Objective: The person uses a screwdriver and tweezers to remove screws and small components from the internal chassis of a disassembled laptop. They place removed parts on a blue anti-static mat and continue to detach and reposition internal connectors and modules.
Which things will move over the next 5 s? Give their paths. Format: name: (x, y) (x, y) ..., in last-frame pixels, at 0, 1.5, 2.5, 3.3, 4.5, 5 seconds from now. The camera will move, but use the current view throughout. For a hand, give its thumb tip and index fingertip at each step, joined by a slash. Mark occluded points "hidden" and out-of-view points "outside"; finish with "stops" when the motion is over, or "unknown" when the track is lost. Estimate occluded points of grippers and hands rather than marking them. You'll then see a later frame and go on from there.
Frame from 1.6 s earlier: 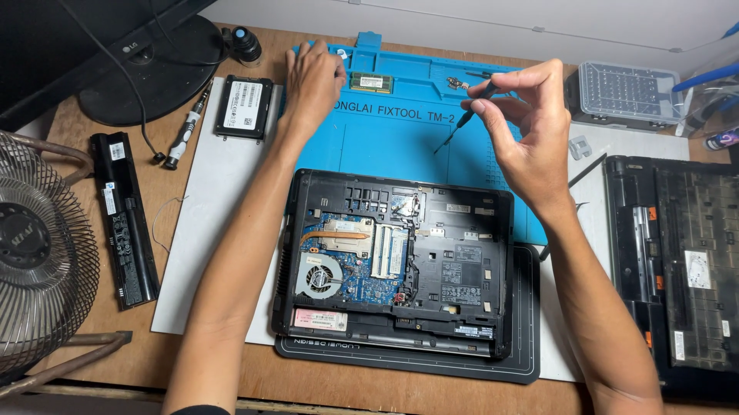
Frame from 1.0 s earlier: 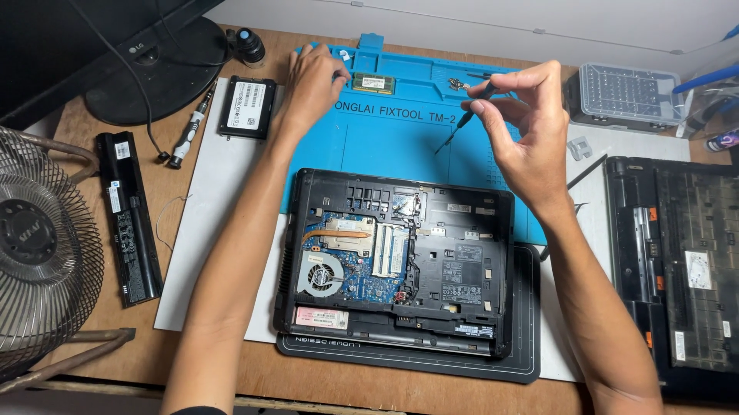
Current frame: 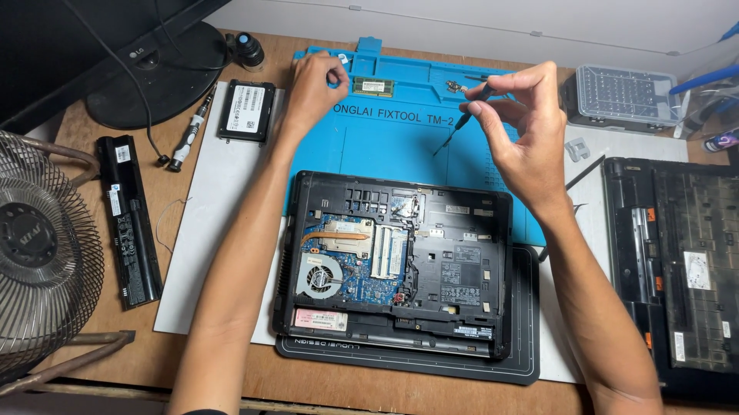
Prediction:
black-handled screwdriver: (463, 119) (466, 114) (476, 117) (477, 116) (471, 115) (606, 115)
left hand: (341, 82)/(344, 87) (321, 74)/(322, 67) (331, 80)/(330, 76) (309, 67)/(310, 71) (341, 143)/(349, 141) (320, 137)/(330, 144)
right hand: (475, 101)/(495, 87) (482, 96)/(506, 83) (487, 97)/(509, 85) (483, 96)/(502, 84) (460, 113)/(487, 81) (603, 47)/(620, 40)

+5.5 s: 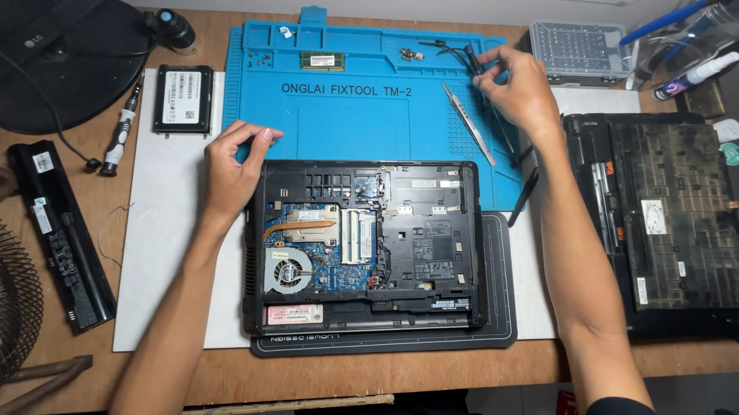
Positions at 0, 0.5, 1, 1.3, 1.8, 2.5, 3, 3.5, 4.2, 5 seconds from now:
silver straight tweezers: (469, 123) (469, 123) (469, 123) (469, 123) (469, 123) (469, 123) (470, 124) (451, 147) (477, 152) (480, 159)
flat black pry tool: (525, 154) (525, 154) (525, 154) (525, 154) (525, 154) (525, 154) (525, 154) (525, 154) (525, 154) (545, 140)
left hand: (269, 131)/(281, 138) (271, 133)/(285, 140) (275, 131)/(287, 141) (275, 133)/(287, 143) (277, 134)/(288, 144) (274, 131)/(289, 138) (276, 127)/(289, 136) (279, 127)/(292, 134) (367, 182)/(374, 173) (373, 176)/(384, 173)
right hand: (479, 78)/(479, 63) (453, 79)/(463, 69) (396, 186)/(391, 184) (393, 191)/(396, 187) (388, 188)/(394, 186) (479, 97)/(490, 91) (474, 108)/(485, 103) (458, 161)/(463, 152) (476, 158)/(481, 150) (531, 146)/(545, 134)

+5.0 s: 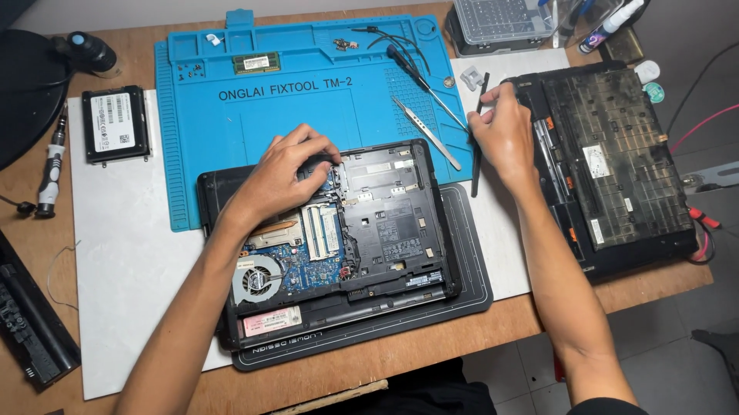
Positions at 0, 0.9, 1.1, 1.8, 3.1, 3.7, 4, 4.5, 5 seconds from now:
flat black pry tool: (479, 106) (358, 177) (353, 183) (349, 189) (355, 179) (352, 180) (346, 184) (346, 191) (344, 185)
left hand: (328, 169)/(338, 164) (312, 163)/(334, 165) (313, 164)/(342, 160) (317, 166)/(341, 170) (329, 172)/(337, 177) (326, 169)/(340, 177) (328, 170)/(339, 177) (328, 169)/(342, 179) (322, 169)/(346, 175)
right hand: (475, 116)/(486, 102) (389, 192)/(380, 181) (387, 198)/(376, 188) (383, 202)/(376, 195) (389, 184)/(375, 181) (390, 185)/(377, 182) (385, 192)/(372, 187) (382, 196)/(375, 194) (380, 192)/(374, 188)

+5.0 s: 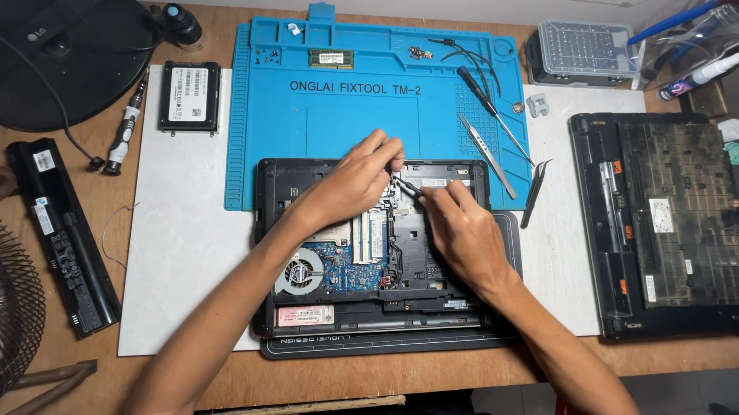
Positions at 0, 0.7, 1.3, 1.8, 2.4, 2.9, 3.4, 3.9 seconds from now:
flat black pry tool: (420, 195) (488, 162) (490, 163) (495, 172) stops
left hand: (375, 170)/(398, 180) (384, 175)/(387, 177) (391, 176)/(388, 179) (394, 172)/(392, 177) (392, 179)/(391, 175) (369, 202)/(372, 189) (382, 200)/(365, 200) (373, 194)/(369, 195)
right hand: (429, 202)/(423, 197) (488, 171)/(486, 158) (492, 168)/(498, 148) (430, 185)/(426, 168) (390, 194)/(390, 189) (393, 194)/(396, 192) stops

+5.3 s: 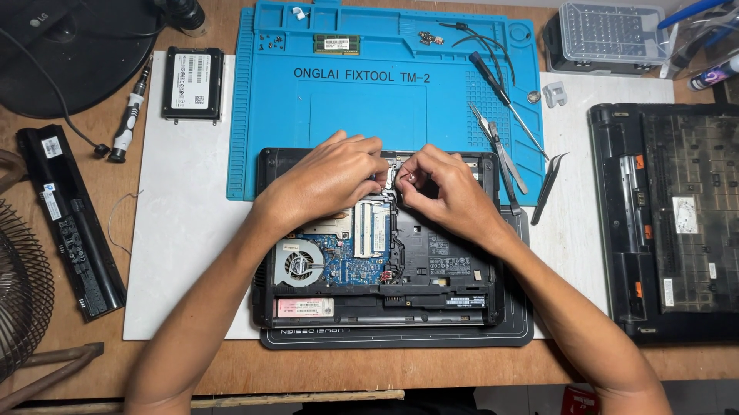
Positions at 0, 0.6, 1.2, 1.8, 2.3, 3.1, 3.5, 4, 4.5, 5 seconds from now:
left hand: (376, 188)/(374, 188) (382, 195)/(376, 196) (392, 186)/(398, 188) (384, 187)/(392, 186) (366, 183)/(369, 183) (384, 192)/(392, 191) (382, 190)/(389, 190) (388, 196)/(396, 195) (379, 184)/(387, 184) (373, 191)/(378, 189)

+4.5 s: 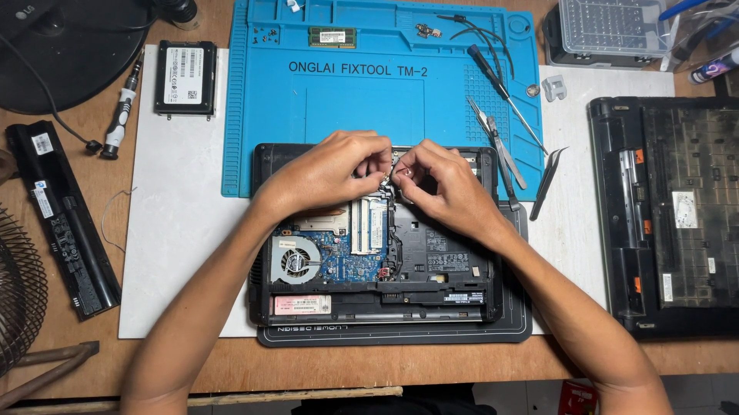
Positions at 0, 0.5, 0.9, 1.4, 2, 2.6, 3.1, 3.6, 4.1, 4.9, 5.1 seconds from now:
left hand: (377, 179)/(385, 178) (371, 185)/(375, 183) (372, 179)/(372, 179) (374, 181)/(377, 181) (370, 189)/(374, 186) (370, 189)/(371, 186) (375, 183)/(371, 187) (378, 174)/(383, 170) (382, 182)/(376, 183) (375, 183)/(374, 184) (374, 187)/(373, 188)
right hand: (396, 178)/(401, 177) (396, 186)/(390, 170) (388, 194)/(387, 187) (394, 186)/(398, 186) (397, 187)/(402, 189) (398, 188)/(403, 186) (405, 172)/(392, 163) (401, 177)/(393, 177) (398, 172)/(394, 161) (395, 177)/(387, 171) (395, 179)/(389, 175)

